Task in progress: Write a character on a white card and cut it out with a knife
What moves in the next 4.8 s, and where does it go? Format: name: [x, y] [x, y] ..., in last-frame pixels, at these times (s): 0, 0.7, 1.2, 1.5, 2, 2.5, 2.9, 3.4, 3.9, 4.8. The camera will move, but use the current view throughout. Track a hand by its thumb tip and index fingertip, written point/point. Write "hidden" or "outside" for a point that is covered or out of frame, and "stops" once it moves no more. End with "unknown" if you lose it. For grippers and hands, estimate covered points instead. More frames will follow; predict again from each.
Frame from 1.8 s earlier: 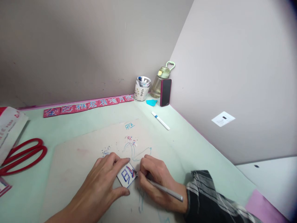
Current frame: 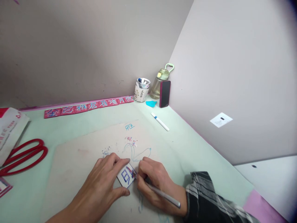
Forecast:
small white card with a blue character: [127, 176] [126, 175] [125, 175] [125, 174] [122, 169] [125, 169] [127, 169] [128, 168] [125, 167] [127, 163]
silver craft knife: [159, 191] [159, 180] [159, 186] [159, 191] [161, 160] [157, 162] [155, 167] [155, 177] [150, 182] [156, 171]
left hand: [121, 186]/[130, 166] [121, 186]/[131, 165] [121, 183]/[130, 163] [118, 180]/[129, 160] [114, 174]/[126, 149] [117, 172]/[131, 151] [121, 174]/[131, 159] [122, 168]/[127, 172] [119, 170]/[123, 176] [114, 161]/[111, 156]
right hand: [140, 176]/[146, 182] [141, 171]/[148, 176] [140, 175]/[148, 182] [140, 178]/[147, 184] [145, 154]/[141, 153] [140, 157]/[138, 162] [133, 174]/[139, 163] [130, 177]/[137, 171] [129, 177]/[136, 177] [135, 169]/[139, 164]

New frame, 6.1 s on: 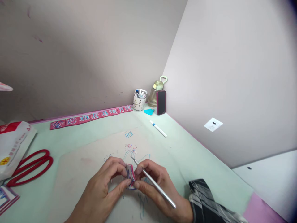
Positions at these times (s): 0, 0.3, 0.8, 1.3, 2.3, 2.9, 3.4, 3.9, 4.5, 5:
small white card with a blue character: [130, 176] [130, 178] [130, 179] [130, 176] [129, 175] [129, 174] [129, 176] [133, 165] [131, 168] [130, 175]
silver craft knife: [153, 181] [153, 182] [153, 184] [154, 183] [153, 187] [153, 184] [155, 179] [160, 167] [159, 165] [160, 160]
left hand: [127, 177]/[125, 181] [126, 177]/[125, 183] [126, 178]/[125, 186] [127, 177]/[126, 184] [124, 180]/[130, 182] [122, 180]/[125, 182] [121, 182]/[127, 182] [113, 168]/[109, 173] [125, 176]/[123, 159] [125, 182]/[126, 161]
right hand: [135, 183]/[139, 178] [134, 186]/[138, 180] [134, 186]/[138, 182] [134, 184]/[139, 179] [134, 184]/[138, 183] [131, 186]/[138, 179] [135, 184]/[142, 172] [141, 169]/[147, 162] [144, 162]/[145, 161] [153, 150]/[143, 156]

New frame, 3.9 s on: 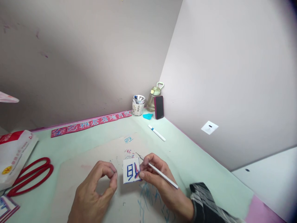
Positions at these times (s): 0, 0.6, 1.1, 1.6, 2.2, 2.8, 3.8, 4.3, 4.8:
small white card with a blue character: [132, 170] [130, 173] [130, 181] [130, 182] [130, 183] [131, 179] [136, 181] stops
silver craft knife: [158, 171] [157, 170] [159, 164] [160, 166] [157, 177] [157, 171] [156, 174] [156, 177] [153, 182]
left hand: [113, 174]/[109, 179] [124, 182]/[123, 164] [125, 188]/[126, 167] [126, 189]/[129, 171] [127, 189]/[129, 172] [132, 189]/[129, 167] [127, 187]/[129, 168] [122, 187]/[130, 173] [124, 186]/[130, 173]
right hand: [140, 174]/[145, 167] [143, 167]/[144, 166] [151, 155]/[142, 161] [144, 164]/[148, 169] [144, 179]/[148, 177] [142, 167]/[149, 171] [140, 170]/[148, 175] [140, 175]/[148, 177] [137, 176]/[144, 181]

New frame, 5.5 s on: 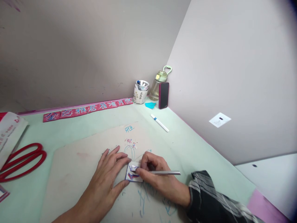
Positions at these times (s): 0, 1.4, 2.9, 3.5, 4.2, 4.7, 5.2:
silver craft knife: [156, 172] [160, 173] [159, 179] [159, 179] [160, 182] [162, 183] [162, 184]
left hand: [126, 175]/[131, 161] [127, 179]/[129, 166] [131, 178]/[128, 170] stops
right hand: [137, 170]/[147, 172] [142, 166]/[150, 171] [142, 169]/[147, 173] [142, 170]/[149, 174] [142, 173]/[150, 175] [142, 174]/[150, 177] [143, 176]/[152, 179]

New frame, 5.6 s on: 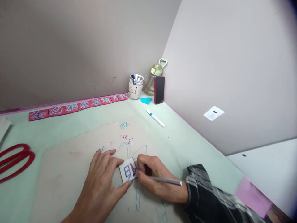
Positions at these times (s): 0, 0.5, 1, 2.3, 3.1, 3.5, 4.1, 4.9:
small white card with a blue character: [129, 171] [127, 172] [127, 176] [127, 177] [127, 176] [127, 177] [129, 180] [132, 185]
silver craft knife: [158, 179] [158, 177] [158, 178] [160, 182] [163, 190] [164, 186] [166, 186] [165, 183]
left hand: [127, 175]/[123, 166] [129, 181]/[127, 158] [129, 186]/[130, 165] [128, 184]/[130, 163] [127, 184]/[130, 164] [126, 185]/[130, 165] [125, 185]/[129, 171] [130, 201]/[134, 171]
right hand: [140, 173]/[147, 175] [140, 173]/[147, 174] [138, 174]/[147, 176] [141, 179]/[150, 179] [144, 181]/[148, 189] [145, 181]/[152, 188] [147, 177]/[155, 182] [147, 174]/[156, 180]

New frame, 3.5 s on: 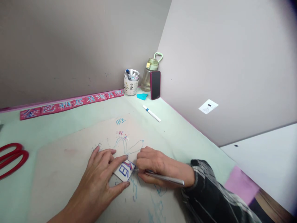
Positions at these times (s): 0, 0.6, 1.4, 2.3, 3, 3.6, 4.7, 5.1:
small white card with a blue character: [124, 170] [126, 173] [129, 178] [135, 182] [137, 179] stops
silver craft knife: [159, 177] [162, 176] [161, 174] [163, 185] [162, 184] [162, 186] [168, 194] [170, 198]
left hand: [124, 178]/[127, 159] [122, 178]/[126, 165] [127, 193]/[131, 165] [132, 189]/[126, 184] [130, 188]/[128, 180] [131, 187]/[127, 181] [130, 186]/[128, 178] [130, 186]/[129, 177]
right hand: [141, 173]/[148, 179] [143, 170]/[150, 174] [143, 167]/[151, 171] [143, 173]/[149, 178] [141, 172]/[149, 178] [141, 174]/[149, 180] [143, 182]/[153, 187] [145, 186]/[154, 190]

